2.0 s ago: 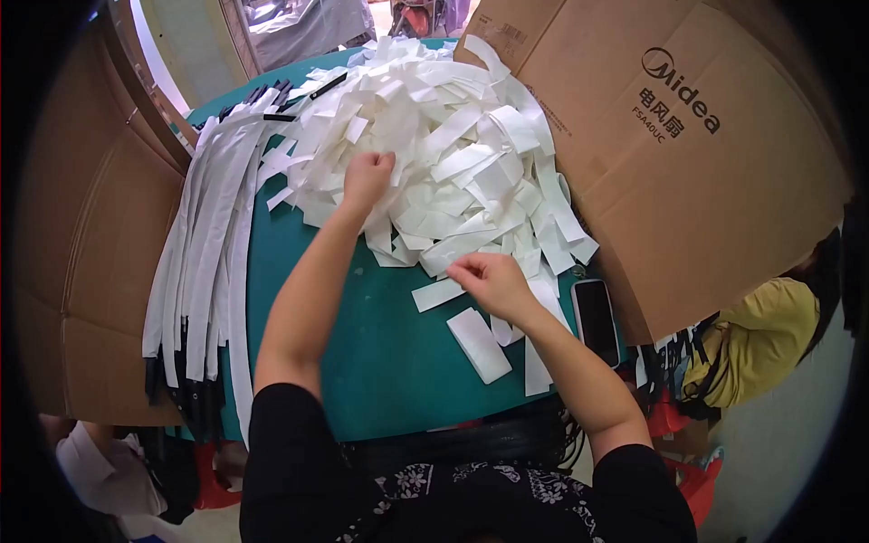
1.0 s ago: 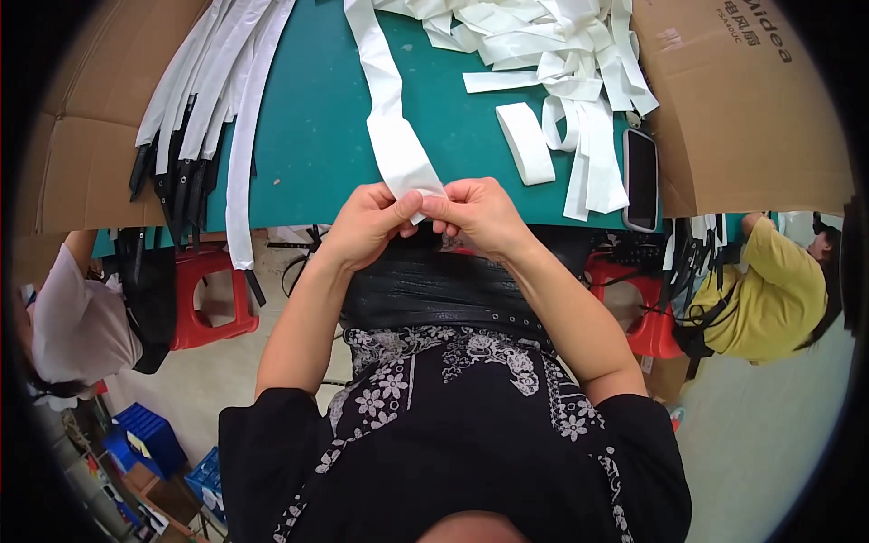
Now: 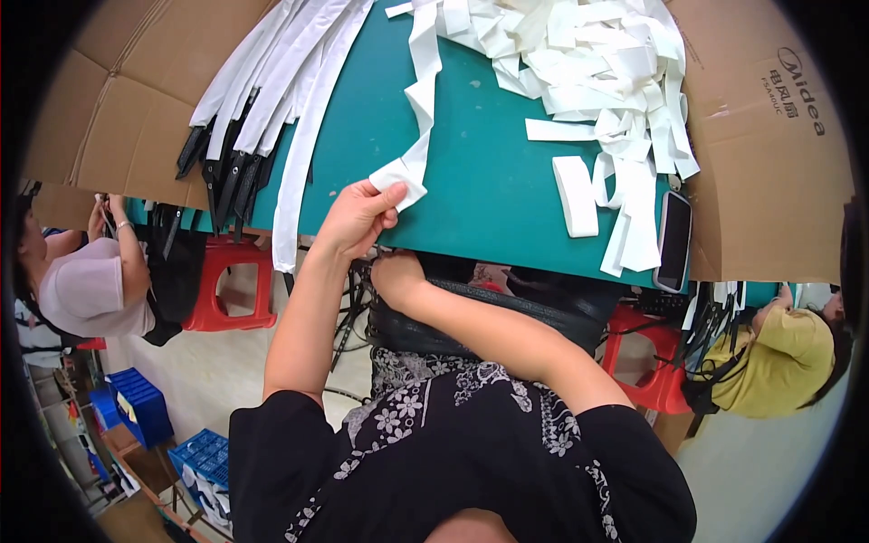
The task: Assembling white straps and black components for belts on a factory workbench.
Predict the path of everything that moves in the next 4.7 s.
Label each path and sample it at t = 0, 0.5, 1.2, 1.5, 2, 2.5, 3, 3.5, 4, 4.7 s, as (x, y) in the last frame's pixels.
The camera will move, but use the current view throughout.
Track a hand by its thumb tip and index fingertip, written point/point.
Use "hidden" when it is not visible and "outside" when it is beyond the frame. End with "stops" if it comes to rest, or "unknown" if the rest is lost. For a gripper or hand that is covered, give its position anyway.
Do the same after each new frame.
white fabric sleeve: (425, 68) (427, 44) (419, 41) (409, 43) (409, 46) (409, 49) (412, 52) (420, 56) (417, 64) (474, 94)
black belt with eyelets: (407, 288) (411, 325) (451, 258) (426, 240) (460, 217) (458, 215) (455, 213) (455, 218) (469, 227) (499, 271)
left hand: (401, 185)/(405, 185) (399, 150)/(391, 178) (395, 139)/(413, 162) (404, 143)/(420, 173) (403, 143)/(413, 168) (404, 147)/(420, 161) (419, 158)/(425, 179) (433, 173)/(429, 175) (450, 185)/(457, 193) (481, 195)/(495, 191)
right hand: (382, 274)/(387, 274) (438, 339)/(431, 321) (488, 291)/(479, 270) (432, 265)/(432, 272) (463, 236)/(469, 263) unknown

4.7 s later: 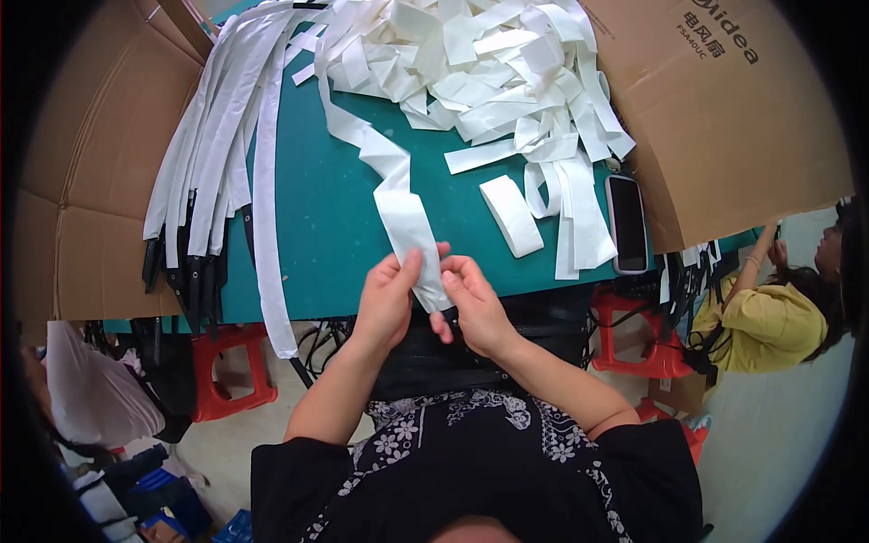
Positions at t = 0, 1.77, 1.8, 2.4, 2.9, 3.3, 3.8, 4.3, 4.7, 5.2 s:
white fabric sleeve: (380, 152) (332, 165) (325, 169) (328, 197) (392, 205) (394, 217) (397, 231) (394, 222) (417, 230) (409, 231)
black belt with eyelets: (449, 315) (496, 302) (494, 295) (511, 296) (584, 343) (589, 331) (590, 342) (591, 353) (584, 348) (565, 333)
left hand: (411, 251)/(426, 240) (471, 278)/(484, 297) (458, 264)/(473, 287) (480, 278)/(484, 313) (582, 333)/(583, 355) (580, 332)/(573, 360) (574, 328)/(561, 359) (562, 312)/(547, 336) (553, 334)/(535, 350) (543, 324)/(526, 346)
right hand: (451, 269)/(437, 268) (516, 299)/(510, 278) (521, 306)/(510, 288) (533, 313)/(536, 315) (594, 328)/(601, 298) (591, 335)/(589, 303) (591, 332)/(568, 316) (612, 361)/(605, 364) (605, 358)/(602, 357) (580, 343)/(581, 349)

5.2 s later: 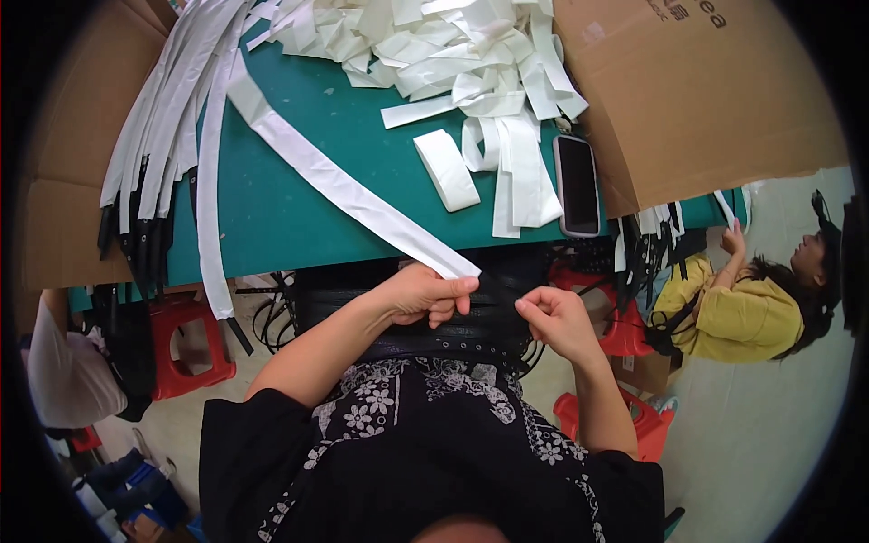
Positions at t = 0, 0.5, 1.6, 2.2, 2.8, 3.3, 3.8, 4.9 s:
white fabric sleeve: (333, 183) (328, 176) (357, 181) (365, 190) (231, 38) (154, 30) (195, 62) (177, 131)
black belt with eyelets: (502, 295) (512, 309) (548, 367) (542, 388) (238, 272) (114, 190) hidden hidden
white fabric sleeve: hidden hidden hidden hidden hidden hidden (308, 23) (290, 102)
left hand: (476, 281)/(458, 306) (504, 304)/(492, 323) (548, 351)/(527, 369) (548, 377)/(533, 387) (320, 276)/(337, 274) (107, 161)/(114, 160) (157, 110)/(154, 114) (295, 203)/(299, 208)
right hand: (521, 307)/(523, 314) (516, 319)/(506, 293) (549, 336)/(539, 330) (539, 318)/(522, 307) unknown

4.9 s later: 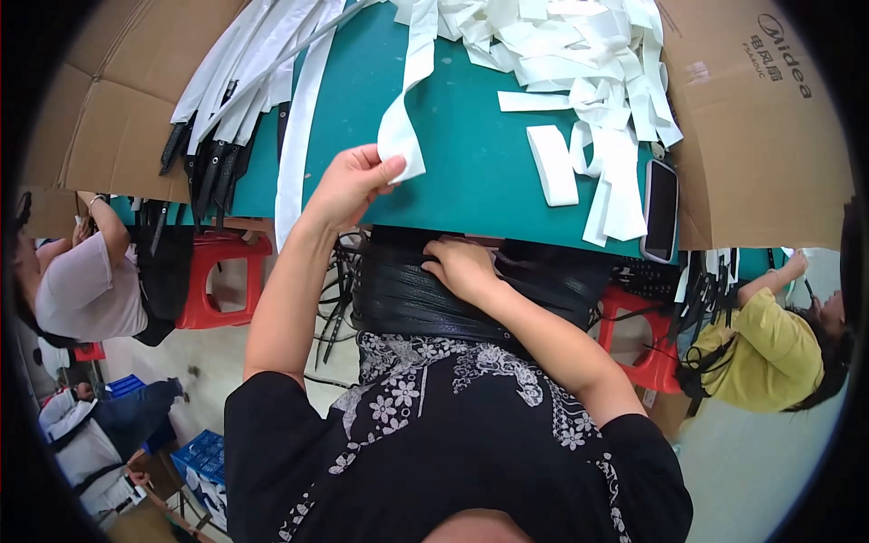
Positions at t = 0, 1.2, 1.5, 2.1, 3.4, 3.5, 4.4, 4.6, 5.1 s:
white fabric sleeve: (420, 57) (414, 52) (429, 59) (412, 66) (419, 87) (407, 90) (453, 118) (475, 122) (391, 86)
black belt with eyelets: hidden (444, 239) (457, 247) (483, 234) (481, 237) (488, 240) (530, 275) (540, 303) (512, 227)
left hand: (404, 156)/(405, 163) (437, 169)/(443, 164) (453, 179)/(462, 176) (432, 166)/(441, 178) (469, 210)/(460, 242) (479, 216)/(467, 251) (515, 241)/(498, 280) (541, 290)/(508, 316) (494, 180)/(468, 223)
right hand: (427, 266)/(433, 257) (465, 287)/(463, 295) (465, 285)/(448, 266) (491, 256)/(478, 264) (489, 248)/(493, 217) (489, 242)/(495, 199) (546, 265)/(534, 238) (568, 267)/(542, 247) (525, 256)/(521, 256)

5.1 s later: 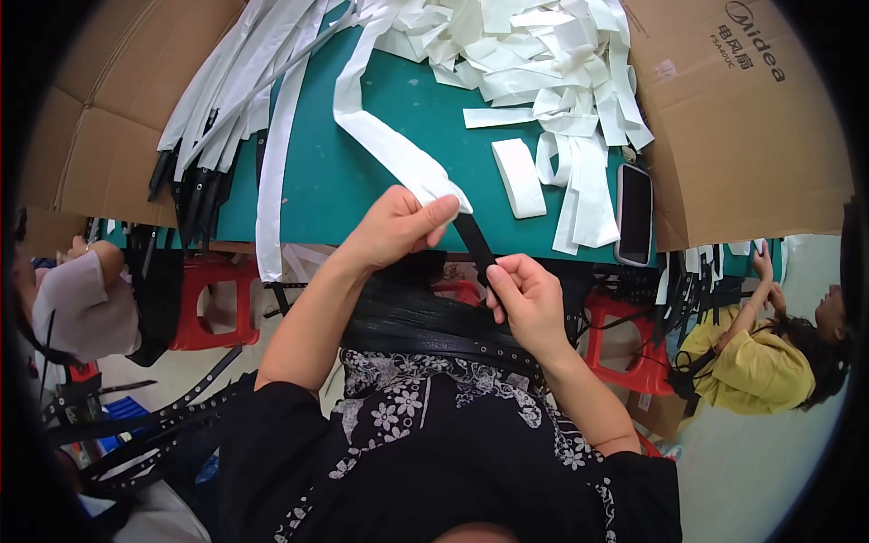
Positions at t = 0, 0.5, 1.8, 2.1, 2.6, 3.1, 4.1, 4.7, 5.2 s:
white fabric sleeve: (353, 115) (376, 108) (426, 138) (428, 133) (411, 121) (438, 119) (409, 100) (399, 110) (410, 122)
black belt with eyelets: (477, 244) (498, 290) (482, 269) (460, 262) (472, 256) hidden hidden (453, 255) (440, 253)
left hand: (454, 200)/(432, 242) (494, 261)/(487, 286) (466, 230)/(454, 251) (439, 214)/(436, 229) (451, 223)/(448, 232) (518, 315)/(514, 318) (396, 166)/(382, 199) (417, 209)/(410, 229) (417, 219)/(410, 235)
right hand: (492, 272)/(489, 272) (510, 250)/(492, 241) (488, 290)/(491, 259) (468, 278)/(481, 249) (481, 276)/(478, 244) (534, 311)/(522, 306) (459, 208)/(457, 225) (470, 277)/(467, 282) (459, 271)/(458, 279)

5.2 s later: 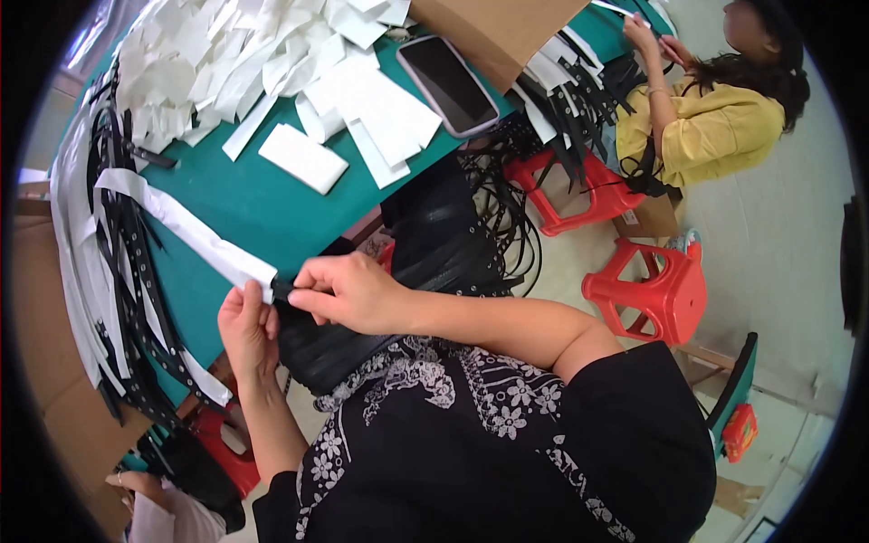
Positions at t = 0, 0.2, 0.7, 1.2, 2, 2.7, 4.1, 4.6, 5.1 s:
white fabric sleeve: (176, 217) (165, 221) (166, 237) (217, 229) (238, 222) (233, 209) (225, 182) (261, 206) (210, 214)
black belt with eyelets: (282, 289) (282, 295) (293, 283) hidden hidden (425, 281) (426, 234) (495, 276) hidden
left hand: (248, 278)/(256, 294) (246, 278)/(255, 295) (250, 271)/(259, 291) (398, 270)/(404, 270) (410, 252)/(419, 253) (307, 209)/(326, 203) (224, 167)/(229, 154) (186, 171)/(190, 161) (81, 169)/(86, 182)
right hand: (299, 296)/(310, 299) (301, 295)/(313, 303) (313, 284)/(332, 299) (411, 262)/(419, 273) (430, 244)/(425, 245) (413, 268)/(414, 273) (469, 260)/(440, 229) (462, 239)/(465, 256) (375, 246)/(382, 263)

